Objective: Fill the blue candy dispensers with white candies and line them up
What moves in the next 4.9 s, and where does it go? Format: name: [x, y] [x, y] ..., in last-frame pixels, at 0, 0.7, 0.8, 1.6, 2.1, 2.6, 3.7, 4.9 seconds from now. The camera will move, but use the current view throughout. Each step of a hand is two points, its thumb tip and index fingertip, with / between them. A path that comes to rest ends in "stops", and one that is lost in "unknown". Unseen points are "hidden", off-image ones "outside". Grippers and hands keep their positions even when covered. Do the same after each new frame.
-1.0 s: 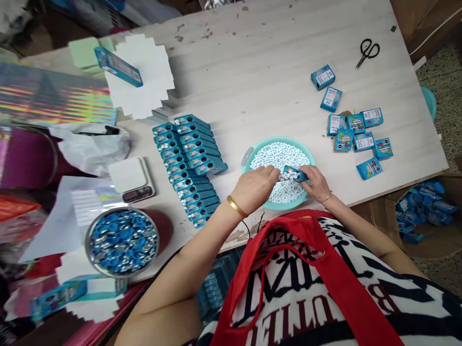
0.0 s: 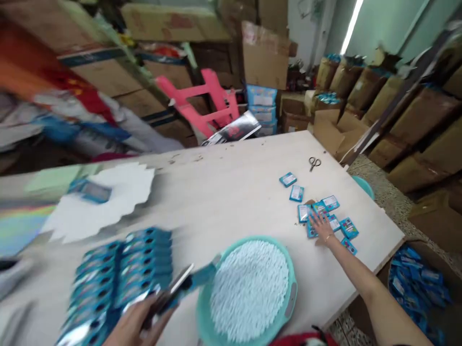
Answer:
metal scoop: [217, 278] [156, 287] [161, 287] [266, 279] [260, 282] [264, 285] [268, 274] [266, 274]
blue candy dispenser: [220, 285] [161, 290] [162, 295] stops
blue candy dispenser: [313, 228] [310, 250] [296, 266] [297, 298] [290, 267] [273, 279] [292, 261] [289, 262]
right hand: [317, 238]/[312, 215] [311, 243]/[309, 235] [302, 260]/[296, 252] [301, 284]/[300, 280] [292, 274]/[291, 260] [281, 284]/[271, 272] [296, 268]/[294, 254] [291, 270]/[291, 255]

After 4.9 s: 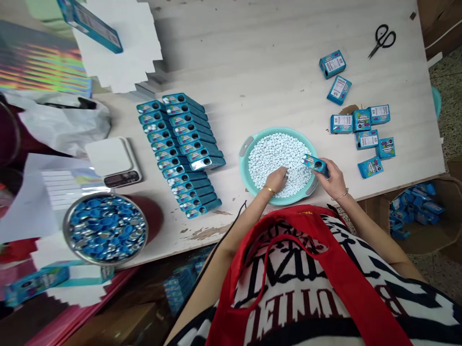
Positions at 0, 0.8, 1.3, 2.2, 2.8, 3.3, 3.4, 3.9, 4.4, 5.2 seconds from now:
metal scoop: [287, 172] [290, 175] [273, 178] [285, 178] [287, 176] [215, 168] [204, 167] [255, 172] [288, 169] [290, 173]
blue candy dispenser: [315, 164] [296, 173] [310, 167] [298, 173] [288, 183] [225, 171] [215, 170] stops
blue candy dispenser: [370, 167] [370, 167] [370, 167] [370, 167] [370, 167] [370, 167] [370, 167] [366, 157] [352, 164] [313, 175]
left hand: [284, 178]/[287, 173] [278, 179]/[286, 170] [269, 181]/[270, 179] [276, 184]/[278, 179] [279, 193]/[279, 178] unknown
right hand: [314, 172]/[316, 161] [304, 179]/[296, 167] [313, 175]/[311, 162] [305, 180]/[298, 167] [285, 190]/[283, 176] [368, 158]/[379, 157] [381, 162]/[395, 168] [345, 167]/[373, 155] [342, 167]/[344, 159] [311, 177]/[305, 167]

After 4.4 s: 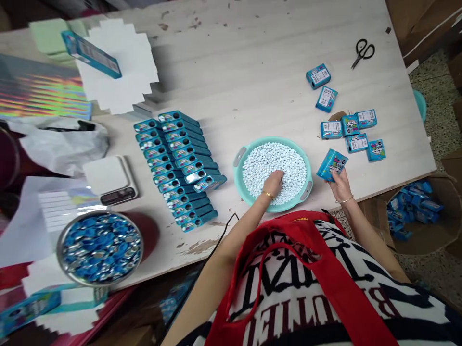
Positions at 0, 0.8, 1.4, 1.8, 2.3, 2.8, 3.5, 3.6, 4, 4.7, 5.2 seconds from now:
metal scoop: [282, 176] [281, 180] [261, 176] [285, 179] [280, 181] [265, 166] [283, 179] [280, 182] [282, 181] [283, 178] [278, 181]
blue candy dispenser: [332, 166] [296, 179] [298, 171] [306, 166] [291, 177] [297, 174] [305, 168] [300, 171] [290, 177] [307, 167] [299, 172]
left hand: [279, 180]/[284, 175] [270, 186]/[275, 180] [256, 182]/[258, 180] [282, 184]/[283, 178] [269, 189]/[271, 184] [256, 175]/[257, 173] [272, 186]/[273, 180] [270, 187]/[271, 180] [272, 187]/[274, 188] [281, 186]/[284, 179] [268, 189]/[269, 182]
right hand: [333, 170]/[335, 162] [304, 182]/[296, 172] [308, 179]/[303, 169] [314, 175]/[316, 165] [303, 182]/[295, 173] [306, 180]/[300, 170] [313, 176]/[311, 166] [309, 178]/[305, 168] [301, 182]/[293, 173] [314, 175]/[314, 164] [309, 179]/[304, 169]

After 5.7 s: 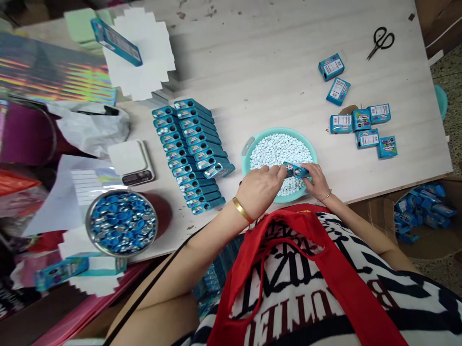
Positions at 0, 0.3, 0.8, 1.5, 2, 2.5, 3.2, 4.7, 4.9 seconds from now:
metal scoop: [289, 173] [282, 173] [269, 174] [255, 176] [292, 172] [283, 170] [286, 171] [289, 168] [280, 165]
blue candy dispenser: [297, 170] [281, 182] [250, 179] [218, 176] stops
blue candy dispenser: [367, 139] [367, 139] [367, 139] [343, 149] [338, 165] [312, 163] [293, 169] [294, 168] [299, 166]
left hand: [276, 178]/[282, 175] [278, 189]/[276, 172] unknown
right hand: [303, 177]/[298, 167] [287, 188]/[285, 175] [340, 144]/[348, 136] [337, 156]/[346, 141] [347, 156]/[335, 157] [312, 171]/[313, 159] [301, 175]/[293, 164] [303, 175]/[293, 163] [306, 173]/[298, 161]

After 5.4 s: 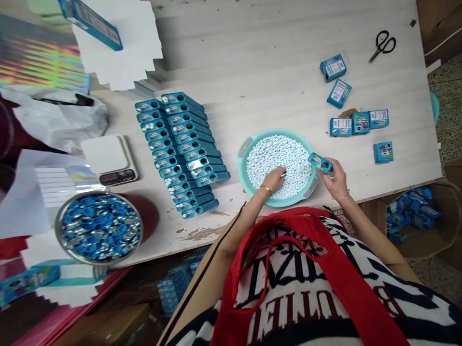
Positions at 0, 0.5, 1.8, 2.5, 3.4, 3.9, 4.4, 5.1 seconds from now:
metal scoop: [284, 174] [288, 175] [293, 171] [294, 180] [242, 173] [211, 184] [242, 179] [292, 172]
blue candy dispenser: [320, 162] [309, 169] [324, 163] [296, 176] [255, 172] [214, 186] stops
blue candy dispenser: [383, 152] [383, 152] [383, 152] [383, 152] [389, 149] [353, 152] [334, 159] [324, 166]
left hand: [284, 177]/[287, 173] [278, 181]/[280, 175] [286, 176]/[288, 171] [282, 184]/[284, 186] [245, 185]/[238, 177] [215, 194]/[208, 189] unknown
right hand: [319, 170]/[322, 160] [314, 175]/[311, 163] [322, 171]/[325, 160] [302, 182]/[295, 171] [370, 150]/[386, 144] [348, 157]/[349, 152] [343, 156]/[328, 158] [323, 175]/[327, 165]

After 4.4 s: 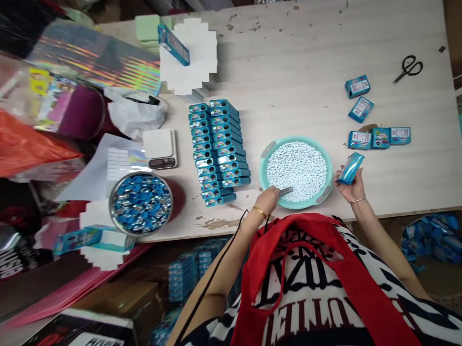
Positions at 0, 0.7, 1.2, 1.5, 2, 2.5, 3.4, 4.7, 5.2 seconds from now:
metal scoop: [262, 179] [308, 177] [309, 181] [306, 173] [298, 176] [306, 178] [287, 170] [294, 170] [309, 180]
blue candy dispenser: [351, 169] [342, 174] [319, 179] [325, 179] [342, 170] [332, 176] [328, 174] [325, 177] [342, 175]
right hand: [360, 167]/[345, 168] [338, 183]/[343, 174] [324, 186]/[320, 176] [326, 185]/[323, 174] [340, 179]/[345, 172] [334, 184]/[333, 173] [332, 183]/[331, 173] [329, 185]/[327, 175] [342, 182]/[345, 173]

